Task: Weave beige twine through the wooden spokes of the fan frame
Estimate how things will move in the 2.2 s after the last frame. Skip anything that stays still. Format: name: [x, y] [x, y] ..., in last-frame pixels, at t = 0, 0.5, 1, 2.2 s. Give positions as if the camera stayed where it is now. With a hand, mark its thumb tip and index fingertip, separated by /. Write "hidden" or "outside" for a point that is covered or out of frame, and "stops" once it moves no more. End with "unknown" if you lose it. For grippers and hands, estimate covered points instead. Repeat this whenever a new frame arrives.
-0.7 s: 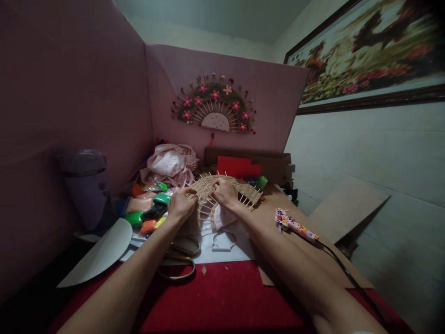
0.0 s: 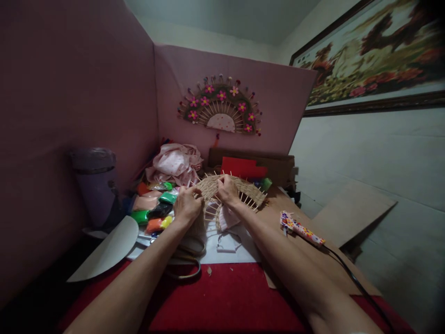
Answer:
beige twine strand: [217, 186] [247, 178] [237, 217] [238, 213]
left hand: [202, 197]/[201, 194] [201, 196]/[200, 195] [202, 196]/[196, 192] [236, 210]/[238, 206]
right hand: [219, 179]/[218, 182] [261, 163]/[254, 172] [242, 214]/[239, 214] [247, 208]/[239, 215]

